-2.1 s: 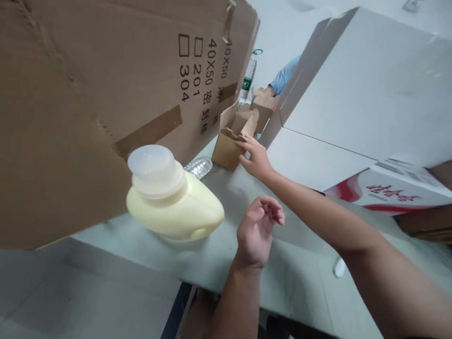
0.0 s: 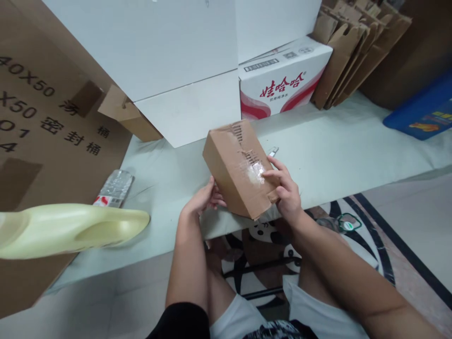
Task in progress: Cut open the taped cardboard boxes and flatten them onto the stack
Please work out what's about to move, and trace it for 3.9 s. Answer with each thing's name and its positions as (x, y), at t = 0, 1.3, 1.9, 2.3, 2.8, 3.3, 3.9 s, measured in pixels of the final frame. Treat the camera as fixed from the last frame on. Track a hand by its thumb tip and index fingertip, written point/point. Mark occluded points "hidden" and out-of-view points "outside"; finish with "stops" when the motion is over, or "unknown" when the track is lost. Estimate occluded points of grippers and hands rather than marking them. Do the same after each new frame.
small brown cardboard box: (240, 169) (185, 197) (185, 199) (191, 195) (215, 181) (205, 190) (212, 172)
white utility knife: (273, 153) (268, 193) (248, 201) (252, 183) (255, 168) stops
left hand: (215, 174)/(227, 192) (208, 176)/(213, 165) (209, 177)/(214, 168) (209, 176)/(213, 167) (199, 171)/(184, 156) (225, 198)/(206, 159) (183, 179)/(184, 177)
right hand: (274, 187)/(259, 175) (267, 205)/(269, 199) (248, 209)/(244, 206) unknown

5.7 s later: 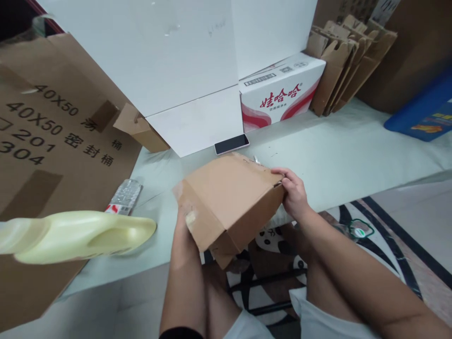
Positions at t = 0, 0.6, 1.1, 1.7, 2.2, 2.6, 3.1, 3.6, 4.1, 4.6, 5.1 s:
small brown cardboard box: (227, 204) (215, 186) (259, 137) (448, 97) (375, 63) (354, 61) hidden hidden hidden (366, 65) (366, 65)
small brown cardboard box: (143, 129) (143, 129) (143, 129) (143, 129) (143, 129) (143, 129) (143, 129) (146, 138) (165, 189) (209, 205) (229, 183)
right hand: (280, 177)/(270, 173) (279, 167)/(282, 165) (300, 177)/(300, 180) (423, 145)/(414, 154) (374, 80)/(365, 80) (341, 96)/(344, 85) (186, 154)/(186, 155) (141, 138)/(147, 141) (185, 186)/(182, 190) (249, 198)/(246, 184) (271, 172)/(274, 187)

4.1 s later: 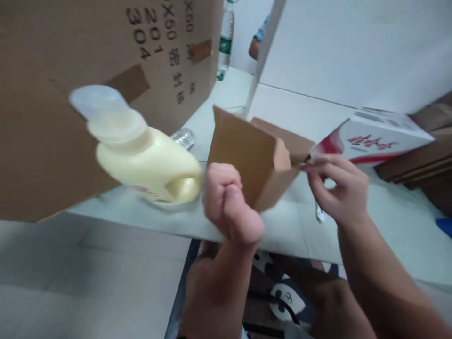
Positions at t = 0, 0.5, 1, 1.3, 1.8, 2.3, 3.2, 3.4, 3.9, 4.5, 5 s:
small brown cardboard box: (256, 162) (320, 208) (321, 194) (336, 190) (333, 209) (302, 192) (321, 192) (317, 195) (326, 200) (347, 211) (346, 210)
white utility knife: (321, 212) (321, 212) (321, 212) (321, 212) (321, 212) (321, 212) (321, 212) (322, 196) (329, 191) (353, 194) (347, 196)
left hand: (232, 181)/(243, 196) (288, 158)/(271, 145) (294, 157)/(279, 146) (317, 169)/(303, 159) (321, 181)/(310, 164) (280, 163)/(278, 157) (313, 186)/(302, 163) (324, 191)/(312, 176) (318, 195)/(322, 185) (340, 208)/(343, 195) (341, 208)/(340, 195)
right hand: (310, 176)/(302, 178) (356, 225)/(364, 209) (368, 208)/(355, 223) (380, 213)/(362, 221) (384, 236)/(347, 221) (363, 221)/(328, 198) (357, 227)/(343, 194) (334, 211)/(328, 196) (354, 203)/(345, 193) (387, 204)/(375, 194) (377, 204)/(368, 198)

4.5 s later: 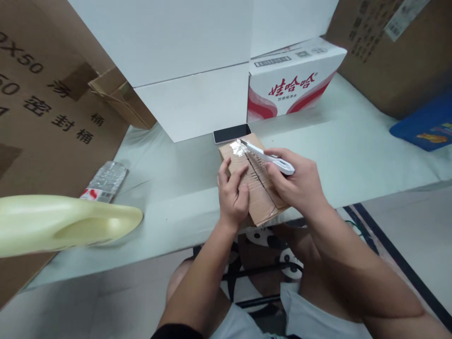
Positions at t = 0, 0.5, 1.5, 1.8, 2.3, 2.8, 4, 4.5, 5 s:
small brown cardboard box: (256, 181) (255, 181) (252, 181) (253, 180) (252, 181) (253, 180) (248, 164) (253, 157) (243, 156)
white utility knife: (268, 157) (267, 161) (260, 161) (260, 164) (261, 166) (273, 168) hidden hidden hidden
left hand: (244, 183)/(248, 167) (245, 183)/(247, 168) (244, 183)/(247, 168) (245, 183)/(247, 168) (243, 183)/(246, 168) (241, 181)/(245, 167) (199, 169)/(193, 156) (222, 175)/(220, 170) (225, 179)/(217, 167)
right hand: (269, 164)/(262, 157) (265, 167)/(263, 162) (261, 169)/(257, 155) (262, 172)/(256, 160) (263, 175)/(258, 165) (284, 175)/(269, 166) (281, 188)/(270, 190) (266, 182)/(269, 173) (265, 174)/(269, 168)

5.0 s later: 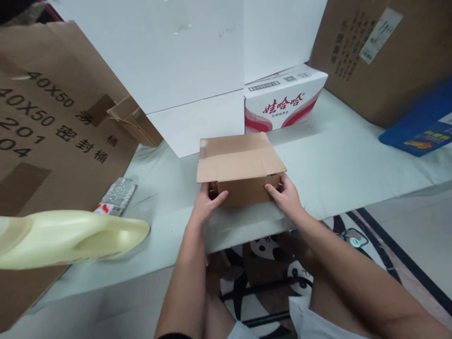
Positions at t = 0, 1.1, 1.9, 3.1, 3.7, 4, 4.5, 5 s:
small brown cardboard box: (242, 169) (241, 196) (229, 171) (341, 76) (329, 85) stops
small brown cardboard box: (136, 122) (136, 122) (136, 122) (136, 122) (136, 122) (136, 122) (133, 128) (200, 211)
left hand: (227, 191)/(219, 179) (204, 183)/(201, 183) (197, 182)/(192, 172) (199, 179)/(200, 183) (183, 189)/(188, 192) (158, 198)/(167, 201) (152, 197)/(156, 205) (136, 203)/(124, 199)
right hand: (263, 185)/(267, 179) (294, 173)/(283, 174) (273, 178)/(271, 182) (333, 114)/(339, 109) (274, 133)/(270, 132) (160, 177)/(153, 176) (134, 145)/(133, 142) (241, 192)/(247, 182)

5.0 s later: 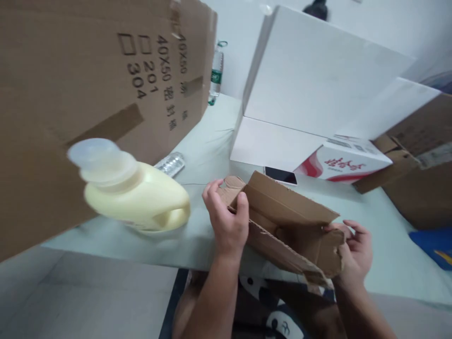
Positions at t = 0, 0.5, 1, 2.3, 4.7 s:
small brown cardboard box: (282, 231) (317, 234) (329, 243) (342, 237) (320, 242)
white utility knife: (309, 217) (309, 217) (309, 217) hidden outside
left hand: (241, 195)/(227, 185) (286, 203)/(285, 195) (295, 208)/(307, 211) (315, 250)/(312, 263) (338, 217)/(336, 211)
right hand: (332, 233)/(341, 226) (344, 251)/(345, 235) (374, 273)/(349, 249) (410, 285)/(373, 238) outside/(426, 269)

